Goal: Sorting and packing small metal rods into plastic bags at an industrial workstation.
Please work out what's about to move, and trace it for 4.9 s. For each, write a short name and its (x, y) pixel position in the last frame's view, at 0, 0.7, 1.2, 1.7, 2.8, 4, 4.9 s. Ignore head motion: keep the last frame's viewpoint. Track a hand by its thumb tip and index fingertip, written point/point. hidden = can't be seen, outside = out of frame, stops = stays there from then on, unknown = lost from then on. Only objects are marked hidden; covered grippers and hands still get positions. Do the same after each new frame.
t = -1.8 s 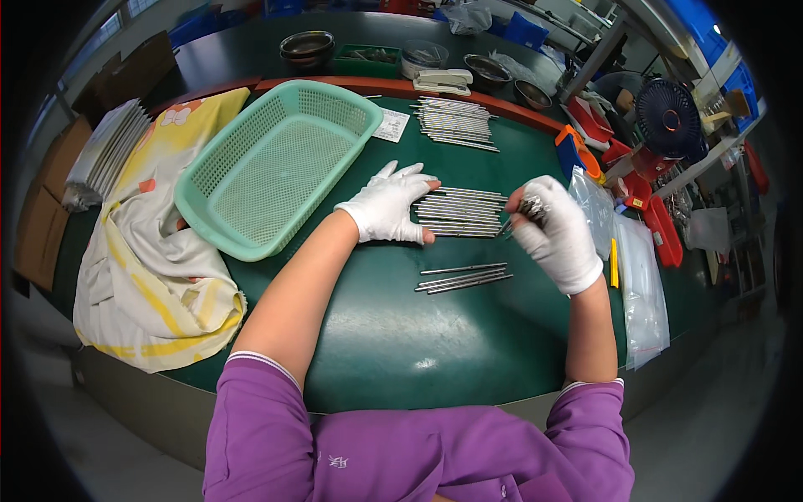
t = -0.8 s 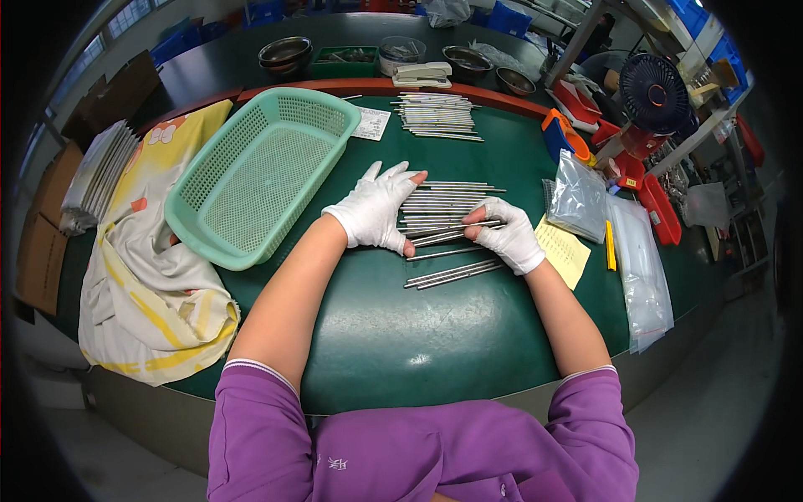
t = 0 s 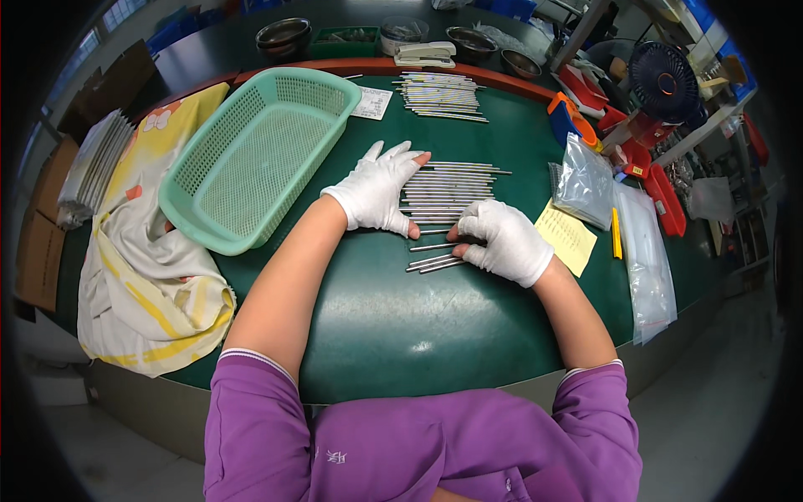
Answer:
bunch of thin metal rods: (448, 197) (449, 198) (446, 202) (453, 201) (449, 211) (437, 211) (411, 201)
right hand: (460, 254)/(458, 239) (455, 259)/(456, 249) (483, 205)/(481, 186) (487, 260)/(487, 256) (516, 135)/(474, 132) (516, 180)/(475, 163) (474, 138)/(448, 130)

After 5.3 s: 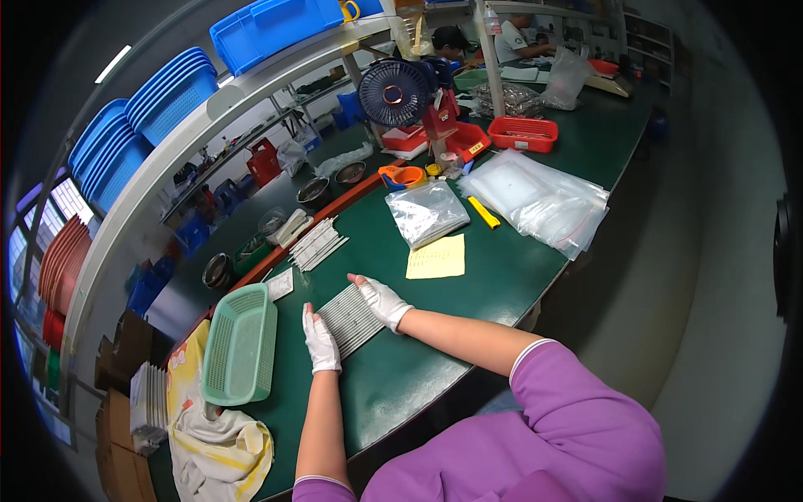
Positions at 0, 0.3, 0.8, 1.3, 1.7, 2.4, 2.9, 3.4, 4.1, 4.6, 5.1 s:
bunch of thin metal rods: (348, 319) (353, 318) (361, 328) (369, 339) (365, 339) (356, 325) (353, 323) (360, 329) (370, 344) (366, 336) (357, 326)
left hand: (313, 312)/(306, 301) (325, 312)/(312, 302) (350, 310)/(332, 298) (383, 352)/(354, 329) (377, 345)/(349, 322) (342, 295)/(324, 280) (339, 287)/(322, 274) (351, 309)/(332, 294) (368, 376)/(344, 340) (350, 343)/(329, 319) (332, 310)/(316, 294)
right hand: (357, 273)/(349, 275) (371, 254)/(358, 265) (380, 252)/(369, 269) (392, 237)/(375, 259) (390, 241)/(373, 264) (389, 242)/(373, 266) (389, 240)/(374, 263) (388, 239)/(373, 262) (392, 235)/(378, 256) stops

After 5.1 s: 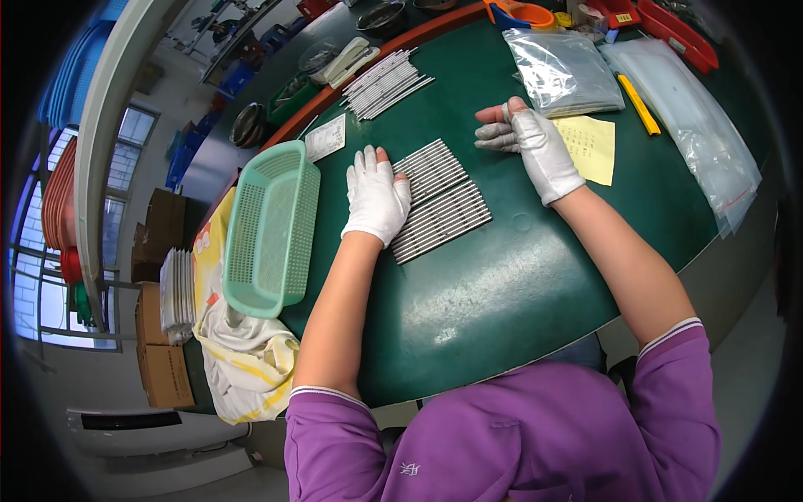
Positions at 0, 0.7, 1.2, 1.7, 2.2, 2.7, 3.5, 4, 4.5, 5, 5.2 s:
bunch of thin metal rods: (430, 201) (442, 213) (439, 248) (444, 223) (447, 179) (447, 176) (444, 225) (449, 235) (423, 233) (427, 256) (424, 259)
left hand: (399, 176)/(378, 150) (417, 209)/(393, 179) (407, 247)/(381, 220) (327, 230)/(334, 213) (320, 230)/(334, 214) (316, 232)/(336, 211) (340, 224)/(345, 208) (421, 201)/(417, 183) (424, 228)/(414, 214) (425, 277)/(413, 260) (419, 282)/(406, 253)
right hand: (513, 95)/(482, 119) (516, 89)/(489, 111) (475, 232)/(451, 199) (443, 241)/(427, 192) (416, 169)/(406, 135) (414, 165)/(405, 132) (443, 248)/(425, 200) (479, 276)/(453, 234) (452, 240)/(437, 210) (459, 257)/(453, 248) (447, 260)/(438, 248)

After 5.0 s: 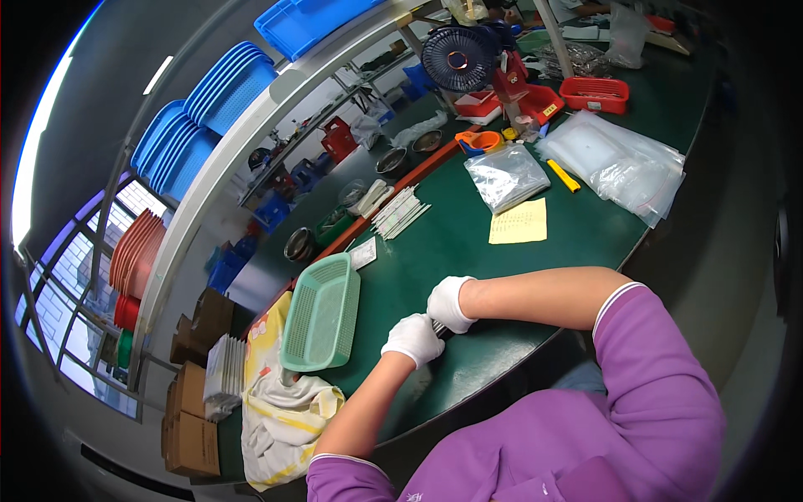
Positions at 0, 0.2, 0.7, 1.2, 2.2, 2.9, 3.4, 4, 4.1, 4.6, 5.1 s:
bunch of thin metal rods: (438, 326) (435, 326) (432, 288) (428, 293) (599, 381) (604, 384) (598, 373) (485, 296) (486, 290) (478, 277) (492, 321)
left hand: (438, 341)/(428, 333) (432, 340)/(422, 324) (456, 281)/(445, 271) (455, 283)/(445, 284) (615, 395)/(618, 386) (622, 395)/(621, 388) (619, 383)/(616, 377) (520, 301)/(514, 287) (518, 296)/(504, 263) (507, 295)/(496, 273) (493, 296)/(508, 313)
right hand: (460, 323)/(456, 319) (451, 325)/(444, 318) (438, 320)/(432, 310) (452, 328)/(441, 307) (597, 404)/(594, 384) (600, 406)/(596, 392) (597, 384)/(591, 367) (489, 324)/(475, 304) (484, 315)/(470, 301) (458, 293)/(461, 277) (485, 302)/(469, 288)

